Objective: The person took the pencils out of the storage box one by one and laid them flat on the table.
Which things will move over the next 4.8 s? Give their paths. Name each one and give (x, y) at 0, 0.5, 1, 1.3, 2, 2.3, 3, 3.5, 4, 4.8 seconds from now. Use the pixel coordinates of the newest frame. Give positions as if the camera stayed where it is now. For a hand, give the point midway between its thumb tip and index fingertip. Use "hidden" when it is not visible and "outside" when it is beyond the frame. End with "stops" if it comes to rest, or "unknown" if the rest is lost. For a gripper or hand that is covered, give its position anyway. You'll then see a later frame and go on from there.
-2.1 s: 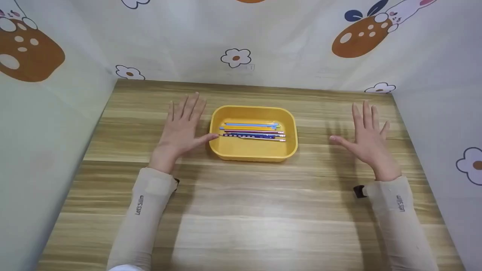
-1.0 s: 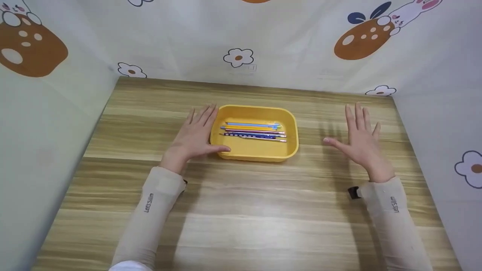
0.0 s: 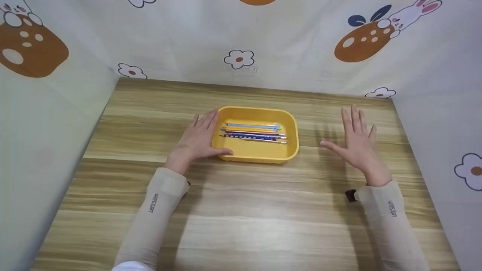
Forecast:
right hand: (330, 127) (326, 127) (318, 128) (313, 128) (303, 129) (300, 128) (289, 128) (278, 125) (268, 122) (250, 126)

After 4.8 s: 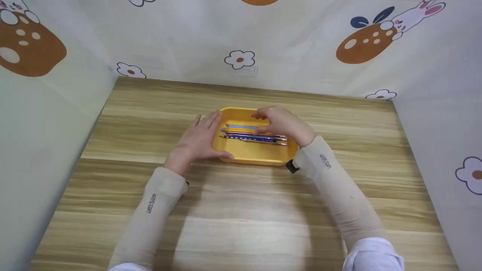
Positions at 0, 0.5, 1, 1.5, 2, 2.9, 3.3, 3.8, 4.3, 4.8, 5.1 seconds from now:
right hand: (250, 127) (241, 127) (242, 128) (242, 130) (248, 137) (245, 137) (249, 137) (249, 139) (250, 137) stops

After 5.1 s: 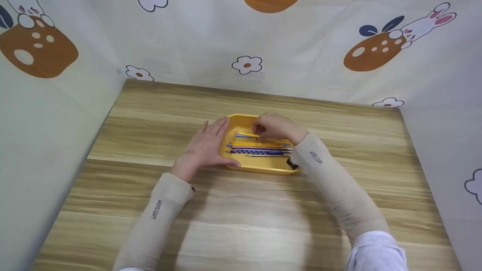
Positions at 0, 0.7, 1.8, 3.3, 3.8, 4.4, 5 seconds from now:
yellow pencil with blue eraser: (263, 135) (271, 130) (310, 121) (336, 132) (341, 136) stops
right hand: (255, 139) (261, 132) (300, 122) (324, 132) (330, 137) stops

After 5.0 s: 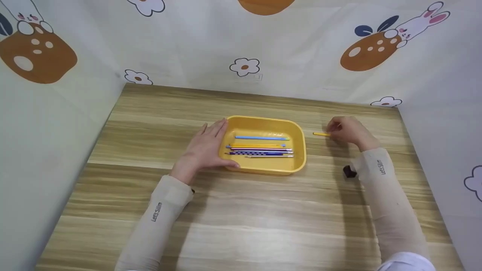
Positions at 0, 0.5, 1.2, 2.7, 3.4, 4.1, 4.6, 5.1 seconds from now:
right hand: (326, 135) (321, 129) (303, 120) (258, 114) (245, 129) (243, 124) (243, 136) (248, 150)

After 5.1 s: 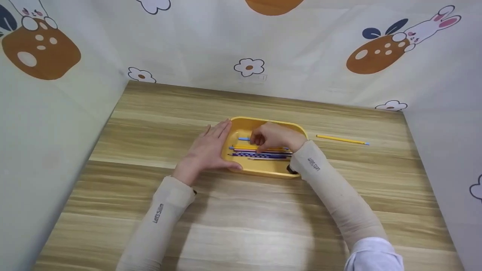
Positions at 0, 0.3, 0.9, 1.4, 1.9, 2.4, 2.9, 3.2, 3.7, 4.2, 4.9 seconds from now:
yellow pencil with blue eraser: (258, 149) (258, 149) (257, 150) (257, 149) (261, 143) (263, 138) (266, 135) (270, 135) (280, 132) (293, 133) (313, 137)
right hand: (250, 151) (250, 151) (250, 154) (251, 152) (254, 145) (256, 141) (260, 138) (264, 137) (274, 135) (288, 136) (309, 140)

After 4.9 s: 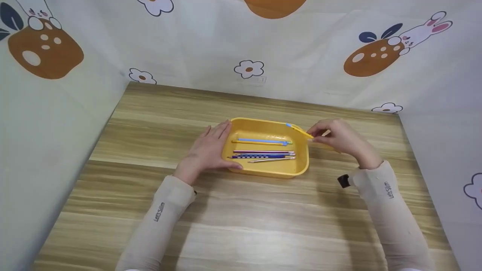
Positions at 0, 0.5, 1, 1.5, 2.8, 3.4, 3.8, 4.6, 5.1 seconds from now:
yellow pencil with blue eraser: (312, 137) (325, 138) (334, 141) (340, 146) (342, 149) stops
right hand: (307, 140) (318, 141) (329, 143) (334, 147) (335, 150) (336, 147) (336, 143) (330, 137) (321, 133)

